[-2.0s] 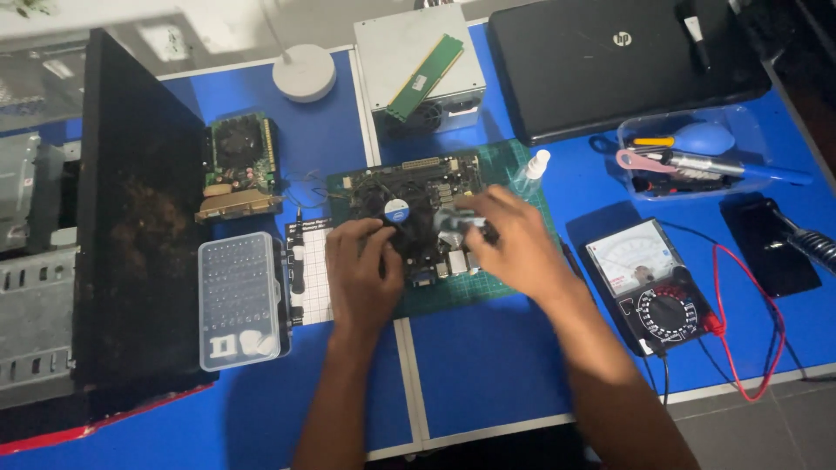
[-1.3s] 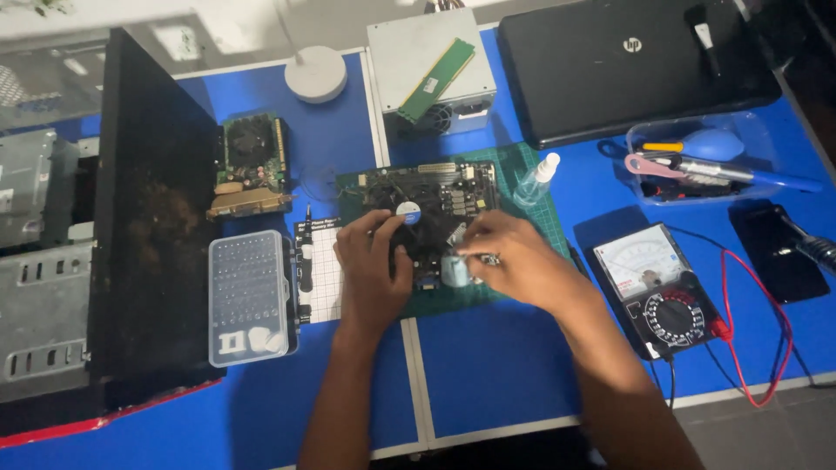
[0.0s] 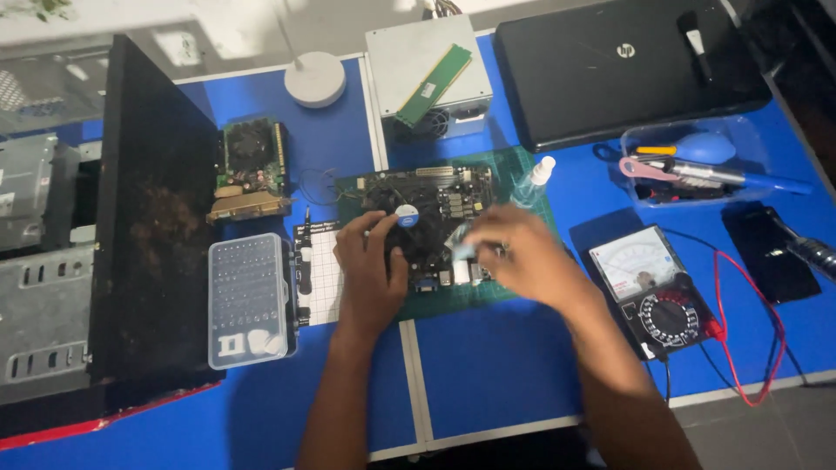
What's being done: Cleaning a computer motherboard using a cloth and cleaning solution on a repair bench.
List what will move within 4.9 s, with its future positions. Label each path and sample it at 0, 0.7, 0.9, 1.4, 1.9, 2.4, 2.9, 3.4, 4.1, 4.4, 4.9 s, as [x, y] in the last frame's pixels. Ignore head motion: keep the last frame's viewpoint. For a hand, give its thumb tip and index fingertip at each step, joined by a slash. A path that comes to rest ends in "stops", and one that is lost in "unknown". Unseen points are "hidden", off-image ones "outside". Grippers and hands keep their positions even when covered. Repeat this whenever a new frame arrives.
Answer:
light blue cleaning cloth: [464, 247] [471, 267] [473, 267] [478, 266] [482, 273] [481, 275] [469, 272] [463, 237] [451, 256] [449, 250] [450, 243]
right hand: [480, 251]/[458, 248] [486, 266]/[463, 269] [485, 263]/[465, 267] [495, 260]/[468, 256] [492, 270]/[471, 258] [493, 274]/[472, 265] [485, 271]/[463, 274] [481, 240]/[466, 236] [458, 233]/[488, 280] [459, 231]/[468, 269] [456, 237]/[468, 261]

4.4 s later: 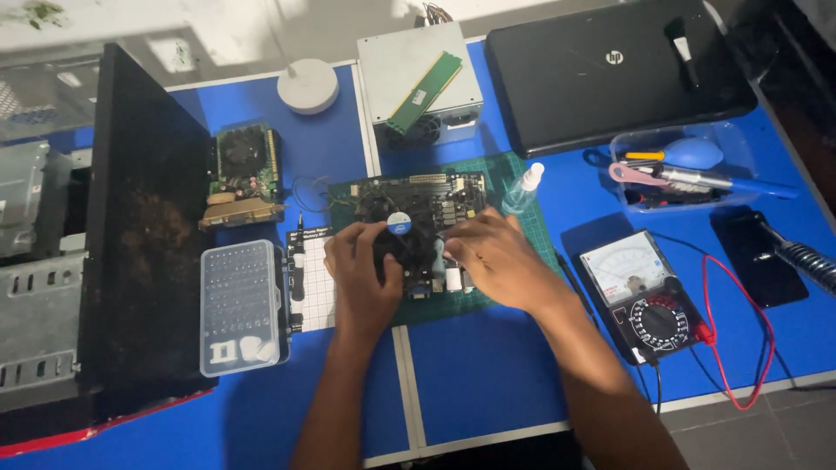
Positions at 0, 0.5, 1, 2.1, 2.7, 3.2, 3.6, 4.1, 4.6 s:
light blue cleaning cloth: [440, 256] [442, 248] [440, 234] [434, 249] [438, 250] [435, 251] [439, 253] [443, 242] [466, 229]
right hand: [450, 237]/[459, 274] [447, 243]/[459, 267] [434, 249]/[453, 257] [443, 246]/[464, 279] [437, 263]/[430, 246] [460, 257]/[437, 248] [444, 268]/[443, 273] [424, 270]/[446, 279] [485, 231]/[463, 221]

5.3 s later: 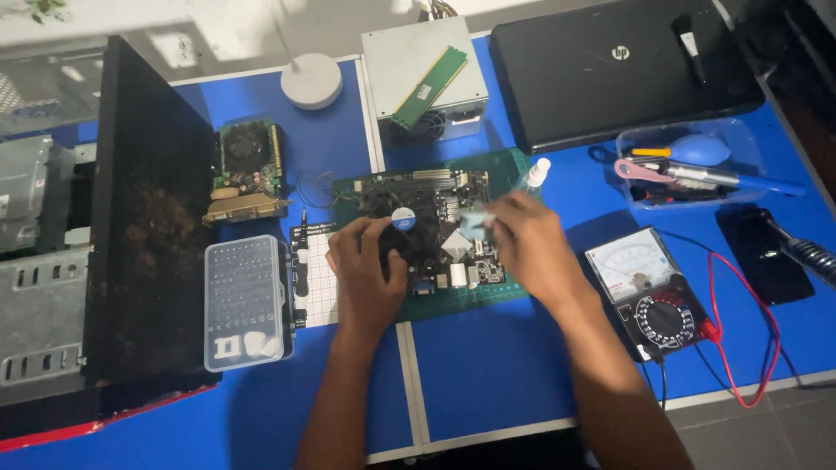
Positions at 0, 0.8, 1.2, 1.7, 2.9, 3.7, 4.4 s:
light blue cleaning cloth: [474, 225] [464, 225] [470, 218] [470, 235] [478, 256] [467, 246] [486, 255]
right hand: [493, 224]/[476, 220] [485, 227]/[475, 224] [493, 224]/[479, 219] [482, 240]/[474, 234] [505, 272]/[475, 263] [491, 289]/[486, 289] [488, 286]/[480, 287]

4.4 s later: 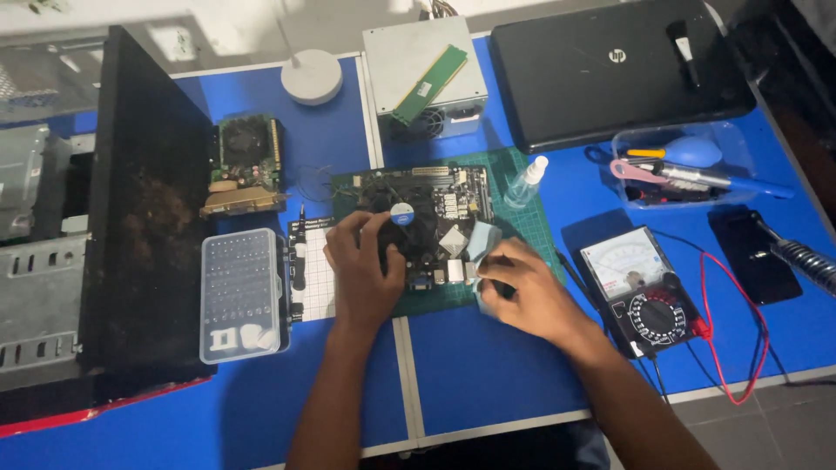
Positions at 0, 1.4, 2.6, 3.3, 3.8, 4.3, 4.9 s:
light blue cleaning cloth: [482, 249] [488, 250] [503, 251] [519, 243] [498, 245] stops
right hand: [484, 280]/[476, 282] [504, 275]/[489, 273] [503, 267]/[492, 261] [551, 240]/[537, 228] [506, 263]/[495, 262] [511, 263]/[496, 254] [497, 269]/[496, 249]

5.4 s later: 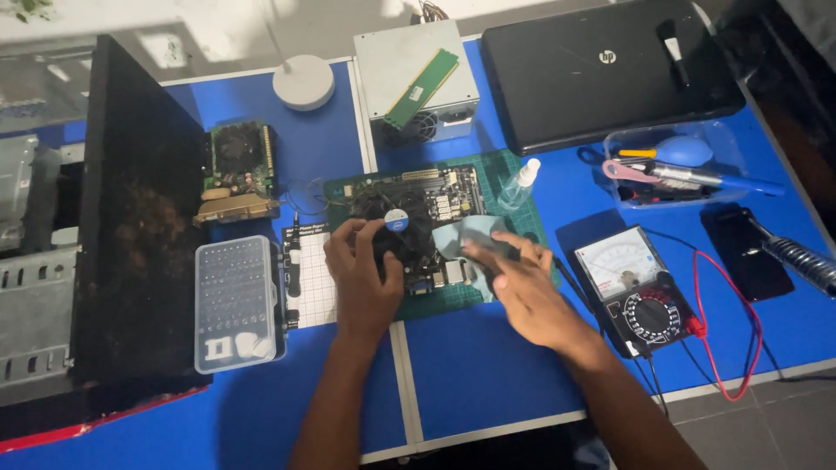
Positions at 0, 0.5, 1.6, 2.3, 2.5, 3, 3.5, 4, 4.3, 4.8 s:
light blue cleaning cloth: [469, 243] [468, 245] [465, 245] [461, 257] [463, 256] [467, 262] [468, 262] [462, 252] [463, 246] [461, 245]
right hand: [499, 275]/[465, 252] [497, 280]/[468, 251] [480, 273]/[465, 251] [499, 286]/[473, 245] [490, 278]/[465, 250] [507, 269]/[473, 250] [515, 262]/[469, 243] [475, 274]/[466, 254] [489, 273]/[472, 249] [466, 289]/[441, 259]

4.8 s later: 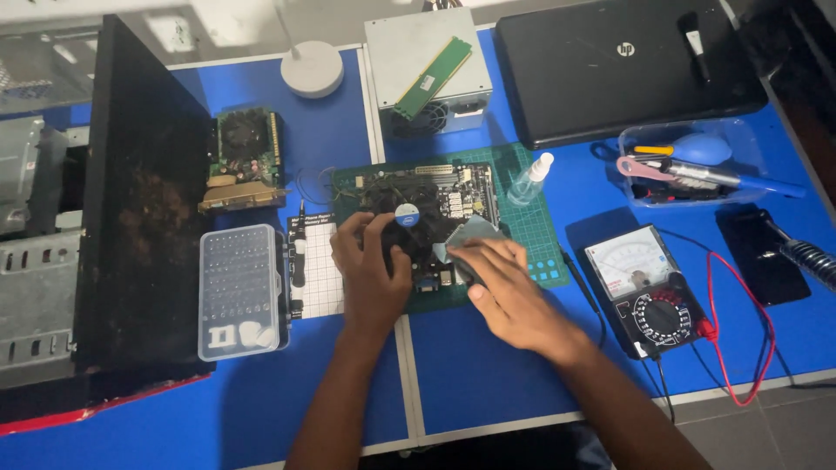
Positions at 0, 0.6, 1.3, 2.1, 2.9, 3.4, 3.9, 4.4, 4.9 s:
light blue cleaning cloth: [468, 239] [483, 247] [495, 244] [473, 230] [476, 233] [465, 227] [465, 235] [453, 234] [454, 228]
left hand: [393, 251]/[394, 217] [393, 253]/[392, 217] [373, 245]/[372, 214] stops
right hand: [472, 284]/[447, 253] [493, 261]/[471, 245] [507, 251]/[497, 243] [511, 267]/[467, 254] [501, 249]/[481, 237] [472, 246]/[486, 274] [478, 237]/[467, 232] [466, 237]/[445, 233] [461, 254]/[449, 238]

